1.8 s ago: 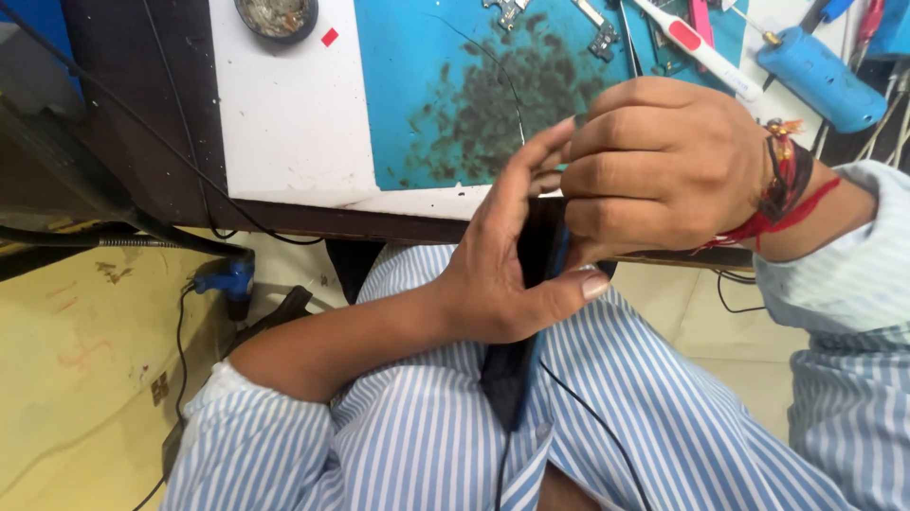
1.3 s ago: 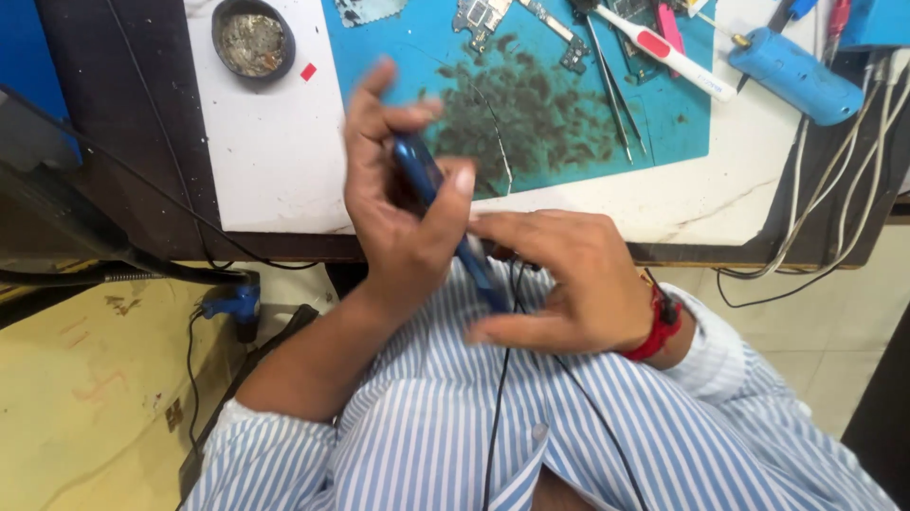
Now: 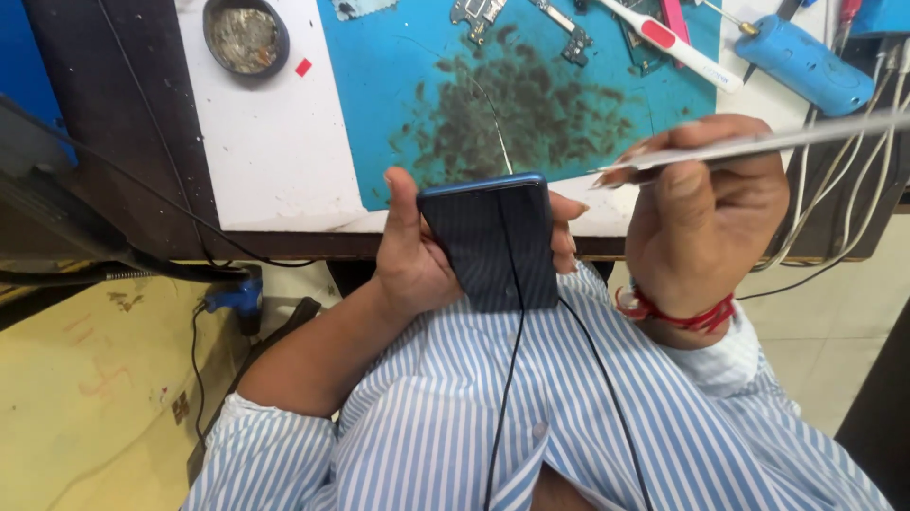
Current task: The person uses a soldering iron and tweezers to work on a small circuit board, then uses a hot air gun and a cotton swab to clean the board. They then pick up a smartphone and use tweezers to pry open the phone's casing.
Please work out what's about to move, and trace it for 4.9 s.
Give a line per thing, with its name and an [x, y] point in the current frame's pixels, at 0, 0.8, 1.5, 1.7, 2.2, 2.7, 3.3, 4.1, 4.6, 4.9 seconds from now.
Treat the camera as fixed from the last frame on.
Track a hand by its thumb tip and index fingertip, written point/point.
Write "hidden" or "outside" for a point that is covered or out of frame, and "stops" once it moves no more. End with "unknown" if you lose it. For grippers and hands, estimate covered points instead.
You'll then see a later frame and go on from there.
blue smartphone: [492, 241] [498, 245] [499, 253] [471, 223] [457, 179] [526, 220] [528, 239] [535, 243] [522, 212] [518, 190]
long metal tweezers: [754, 145] [720, 192] [687, 208] [729, 190] hidden hidden hidden hidden hidden hidden
left hand: [387, 177]/[556, 218] [398, 210]/[558, 210] [405, 206]/[553, 212] [371, 164]/[530, 185] [387, 116]/[460, 113] [539, 240]/[527, 128] [541, 267]/[542, 149] [531, 261]/[556, 162] [518, 227]/[539, 137] [517, 196]/[533, 127]
right hand: [687, 170]/[689, 139] [636, 186]/[648, 175] [618, 193]/[631, 176] [684, 159]/[702, 140] [546, 207]/[534, 156] [569, 160]/[571, 140] [519, 105]/[543, 133] [589, 142]/[574, 146] [564, 219]/[557, 175] [468, 350]/[506, 313]

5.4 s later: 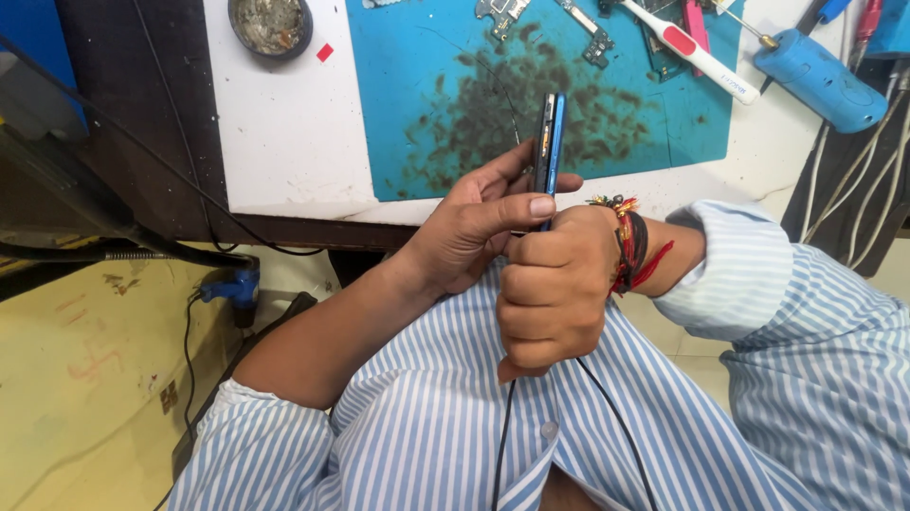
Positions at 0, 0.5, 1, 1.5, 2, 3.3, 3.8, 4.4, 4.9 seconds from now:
blue smartphone: [543, 206] [544, 203] [540, 204] [542, 196] [551, 212] [540, 190] [466, 149] [468, 161] [469, 165]
left hand: [539, 200]/[561, 142] [539, 202]/[562, 140] [535, 205]/[559, 136] [537, 201]/[567, 135] [548, 228]/[561, 130] [539, 200]/[563, 129] [491, 184]/[448, 78] [497, 206]/[451, 99] [495, 208]/[447, 110]
right hand: [490, 375]/[522, 312] [493, 379]/[523, 319] [483, 347]/[529, 319] [504, 359]/[526, 322] [566, 60]/[575, 105] [597, 46]/[585, 72] [703, 71]/[716, 61] [797, 45]/[818, 39] [808, 74]/[815, 73]

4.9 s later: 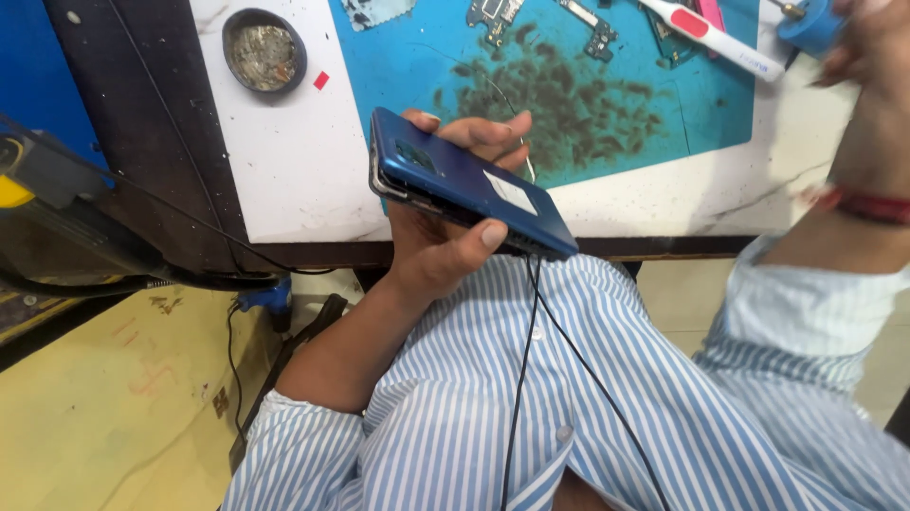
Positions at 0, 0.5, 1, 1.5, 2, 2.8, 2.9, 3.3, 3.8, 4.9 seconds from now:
blue smartphone: [466, 185] [478, 194] [468, 199] [471, 203] [472, 198] [469, 167] [454, 152] [544, 117] [563, 226] [555, 248]
long metal tweezers: hidden [699, 213] [628, 277] [624, 275] [614, 273] [655, 26] [650, 40] stops
left hand: [499, 226]/[437, 129] [510, 239]/[451, 138] [521, 242]/[441, 154] [532, 253]/[449, 157] [531, 249]/[452, 154] [491, 184]/[428, 100] [475, 162]/[417, 81] [566, 230]/[442, 63] [578, 272]/[588, 189] [546, 281]/[578, 218]
right hand: [869, 21]/[879, 17] [595, 223]/[615, 180] [551, 267]/[592, 228] [547, 264]/[588, 223] [538, 266]/[560, 242] [635, 60]/[672, 41] [607, 104]/[647, 33] [593, 160]/[593, 97] [568, 285]/[626, 207] [558, 272]/[614, 209]

